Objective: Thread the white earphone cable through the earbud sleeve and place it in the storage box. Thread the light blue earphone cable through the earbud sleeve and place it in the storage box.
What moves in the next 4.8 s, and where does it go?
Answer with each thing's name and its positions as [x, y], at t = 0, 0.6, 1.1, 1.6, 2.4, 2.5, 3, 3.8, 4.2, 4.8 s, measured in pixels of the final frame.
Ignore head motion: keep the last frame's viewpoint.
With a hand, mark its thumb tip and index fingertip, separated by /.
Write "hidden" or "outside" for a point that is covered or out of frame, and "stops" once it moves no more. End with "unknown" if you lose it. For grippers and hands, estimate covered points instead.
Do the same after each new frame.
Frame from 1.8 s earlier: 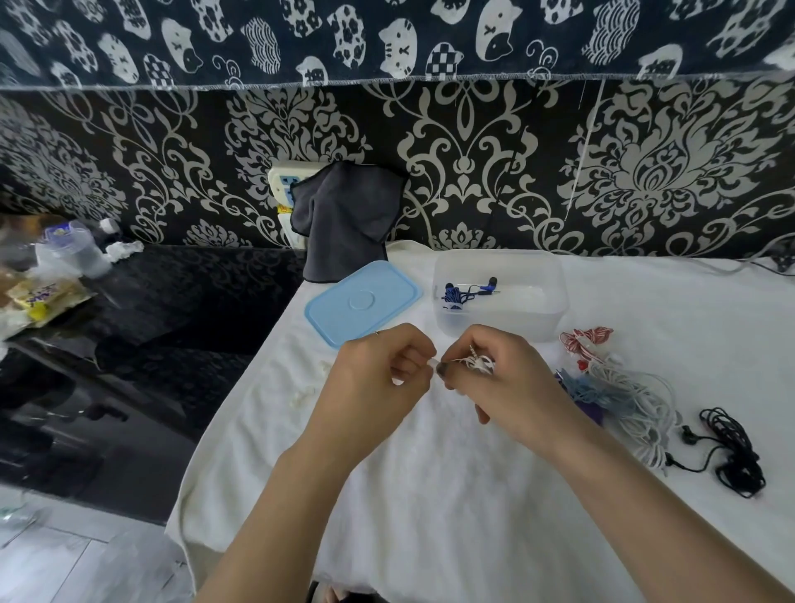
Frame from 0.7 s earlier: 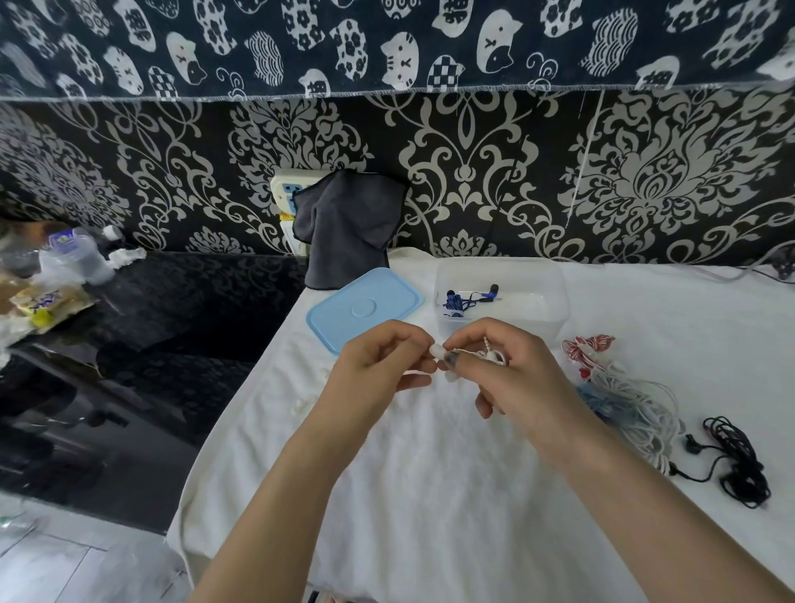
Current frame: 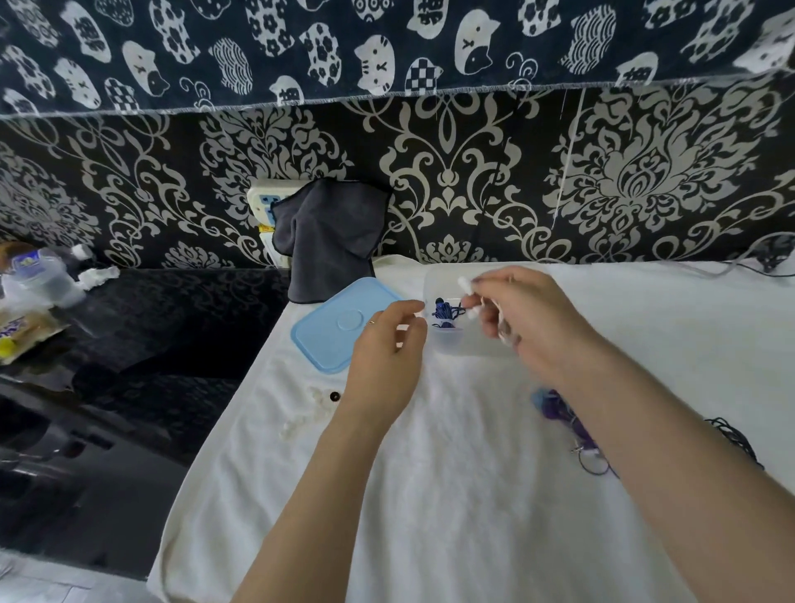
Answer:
white earphones: [482, 311] [461, 311] stops
light blue earphones: [543, 399] [543, 399] [597, 420] [657, 428] [500, 438] [473, 453] [408, 462] [421, 476] [430, 484] [442, 477]
left hand: [415, 317]/[427, 303] [443, 340]/[436, 304] [485, 375]/[475, 349] [511, 394]/[496, 359] [453, 406]/[450, 423] [449, 426]/[436, 440] [416, 450]/[406, 469] [333, 400]/[350, 413] [318, 438]/[316, 431] [381, 437]/[368, 442]
right hand: [472, 289]/[468, 295] [466, 290]/[456, 295] [593, 423]/[564, 389] [585, 363]/[574, 351] [463, 402]/[472, 397] [445, 414]/[455, 402] [450, 438]/[445, 439] [411, 418]/[403, 419] [420, 407]/[401, 410] [441, 403]/[428, 416]

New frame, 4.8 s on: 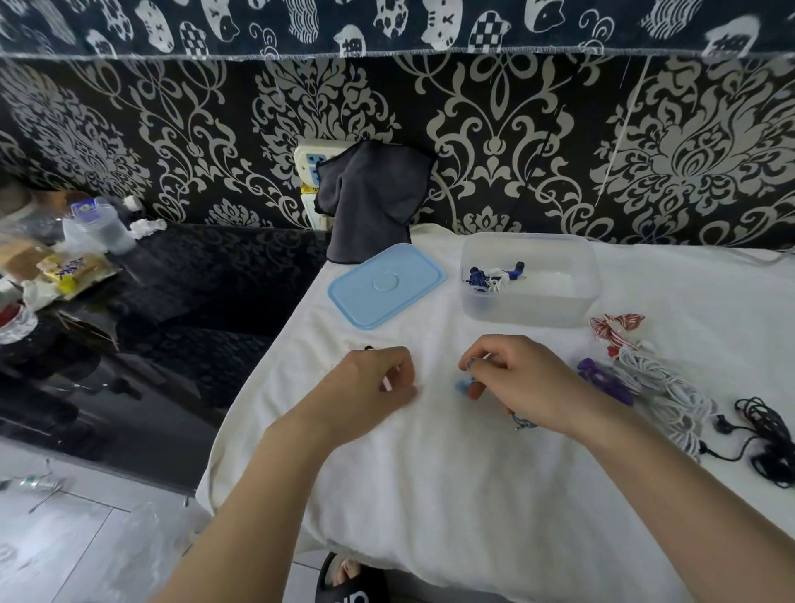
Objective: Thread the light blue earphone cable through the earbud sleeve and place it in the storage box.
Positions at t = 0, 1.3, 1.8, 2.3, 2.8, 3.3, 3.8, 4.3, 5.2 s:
light blue earphones: [491, 400] [515, 393] [511, 393] [502, 386] [504, 392] [505, 382] [510, 381] [506, 384] [486, 385]
translucent earbud sleeve: [389, 384] [467, 359] [473, 346] [475, 340] [475, 342] [475, 332] [476, 330] [476, 331] [480, 315]
left hand: [414, 388]/[402, 390] [448, 366]/[470, 358] [465, 355]/[473, 346] [475, 354]/[472, 344] [475, 356]/[470, 346] [476, 347]/[478, 332] [485, 345]/[478, 331] [479, 346]/[479, 329] [462, 313]/[474, 321]
right hand: [475, 360]/[462, 370] [493, 349]/[481, 348] [491, 340]/[482, 345] [491, 335]/[479, 342] [490, 339]/[480, 347] [489, 330]/[482, 327] [489, 326]/[496, 330] [490, 328]/[484, 332] [490, 314]/[482, 320]

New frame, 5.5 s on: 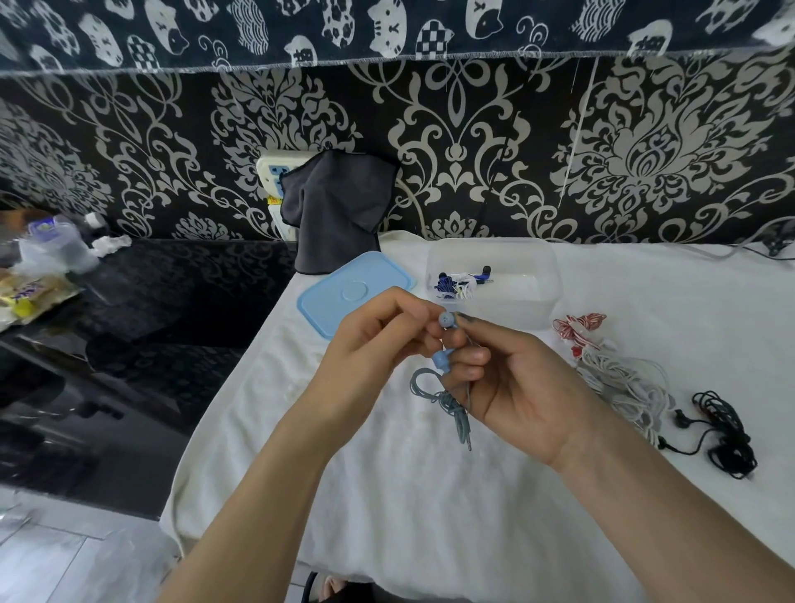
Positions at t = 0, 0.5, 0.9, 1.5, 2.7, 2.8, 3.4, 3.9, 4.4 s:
left hand: [423, 310]/[433, 328] [437, 322]/[433, 327] [439, 326]/[438, 329] [426, 308]/[439, 324] [440, 319]/[434, 324] [441, 321]/[435, 328] [413, 306]/[437, 325] [437, 334]/[448, 323] [433, 325]/[437, 314]
right hand: [448, 317]/[437, 320] [444, 321]/[431, 322] [445, 321]/[440, 328] [453, 319]/[442, 318] [445, 319]/[447, 326] [446, 319]/[451, 328] [449, 320]/[445, 325] [451, 314]/[450, 323] [451, 319]/[441, 325]

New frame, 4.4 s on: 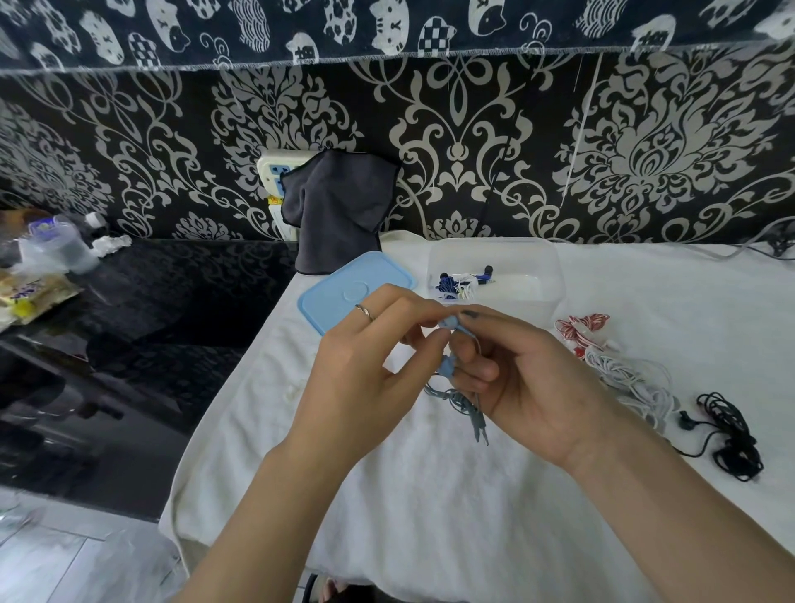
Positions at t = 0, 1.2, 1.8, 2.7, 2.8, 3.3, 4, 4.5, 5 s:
light blue earphones: [460, 398] [471, 383] [460, 397] [458, 393] [461, 393] [466, 389] [481, 390] stops
translucent earbud sleeve: hidden hidden hidden hidden hidden hidden hidden [434, 364] [432, 344]
left hand: [435, 326]/[440, 315] [442, 327]/[453, 306] [442, 330]/[446, 332] [429, 334]/[446, 342] [454, 341]/[450, 347] [447, 348]/[443, 352] [429, 418]/[428, 397] [433, 372]/[433, 369] [432, 357]/[432, 347]
right hand: [454, 320]/[444, 326] [469, 310]/[449, 299] [462, 319]/[465, 332] [471, 302]/[484, 315] [470, 301]/[482, 314] [459, 320]/[450, 298] [453, 336]/[435, 335] [458, 340]/[447, 340] [450, 337]/[447, 338]

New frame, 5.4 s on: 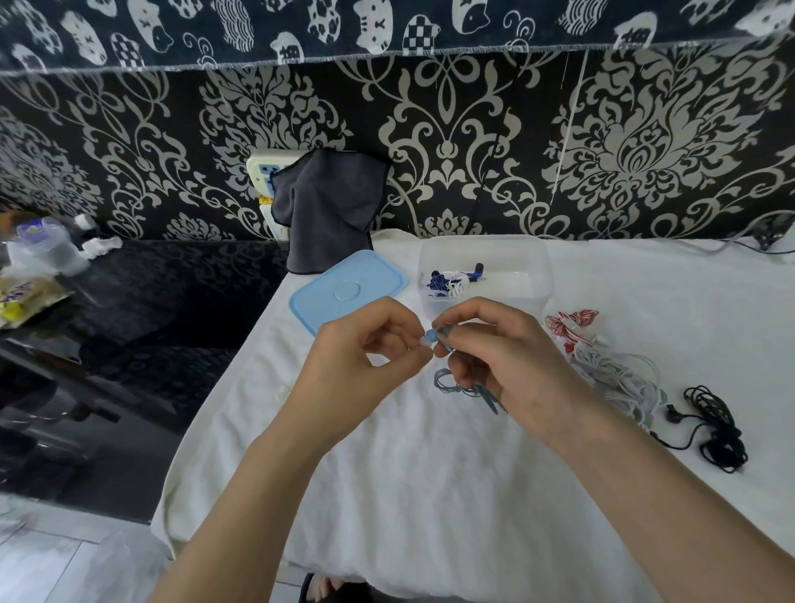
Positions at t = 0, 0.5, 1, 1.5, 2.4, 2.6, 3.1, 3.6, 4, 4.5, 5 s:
light blue earphones: [467, 387] [464, 390] [462, 385] [458, 392] [436, 406] [433, 410] [438, 407] [434, 412] [438, 408] [443, 403] [445, 400]
translucent earbud sleeve: [425, 341] [428, 338] [428, 334] [428, 334] [446, 315] [445, 316] [450, 313] [433, 325] [430, 324] hidden hidden
left hand: [426, 353]/[422, 342] [429, 349]/[431, 336] [430, 348]/[430, 333] [430, 343]/[427, 332] [442, 331]/[438, 324] [443, 334]/[438, 325] [444, 325]/[441, 324] [436, 335]/[435, 326] [434, 331]/[434, 322] [430, 323]/[435, 319] [437, 324]/[431, 326]
right hand: [442, 334]/[434, 332] [441, 333]/[434, 330] [440, 330]/[434, 331] [444, 335]/[434, 336] [443, 323]/[431, 316] [449, 325]/[429, 311] [452, 321]/[439, 314] [444, 324]/[434, 325] [443, 319]/[441, 330] [441, 322]/[433, 323] [453, 317]/[447, 320]

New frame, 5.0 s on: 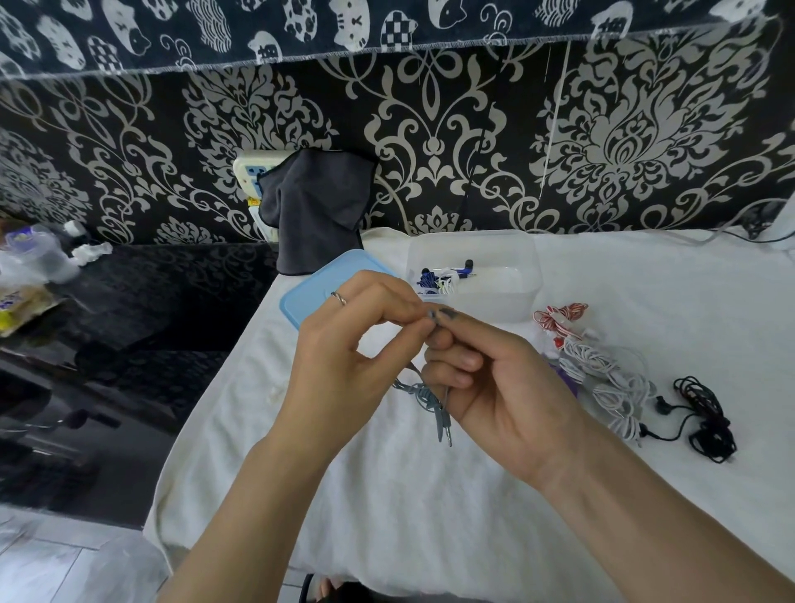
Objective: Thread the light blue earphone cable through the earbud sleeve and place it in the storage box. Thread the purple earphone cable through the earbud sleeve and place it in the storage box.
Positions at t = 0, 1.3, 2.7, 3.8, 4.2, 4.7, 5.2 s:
light blue earphones: [429, 398] [471, 231] [476, 281] stops
purple earphones: [565, 377] [565, 377] [536, 392] [432, 421] [408, 397] [420, 391] [428, 393]
left hand: [420, 322]/[414, 324] [417, 278]/[423, 259] [364, 375]/[362, 358] [286, 393]/[290, 374] [306, 391]/[310, 384] [346, 379]/[338, 381] [390, 377]/[379, 374]
right hand: [434, 315]/[429, 318] [455, 182]/[450, 174] [546, 376]/[548, 372] [433, 376]/[442, 390] [419, 353]/[430, 372] [420, 336]/[412, 357] [419, 340]/[399, 348]

